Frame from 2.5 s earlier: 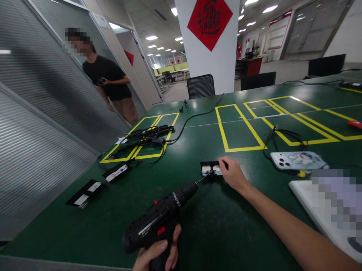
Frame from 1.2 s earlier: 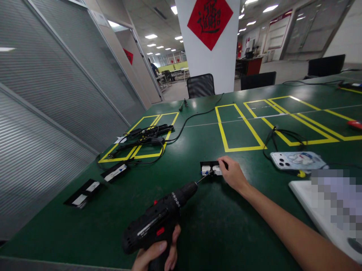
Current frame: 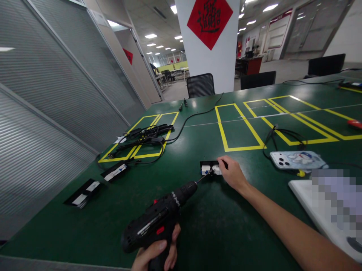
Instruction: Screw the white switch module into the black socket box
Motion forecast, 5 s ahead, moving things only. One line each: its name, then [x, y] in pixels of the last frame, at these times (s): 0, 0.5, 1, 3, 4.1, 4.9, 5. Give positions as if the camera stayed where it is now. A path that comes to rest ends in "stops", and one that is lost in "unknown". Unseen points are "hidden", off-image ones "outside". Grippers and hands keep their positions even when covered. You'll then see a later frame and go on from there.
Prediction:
black cordless drill: [156, 223] [157, 222] [157, 222] hidden [157, 232] stops

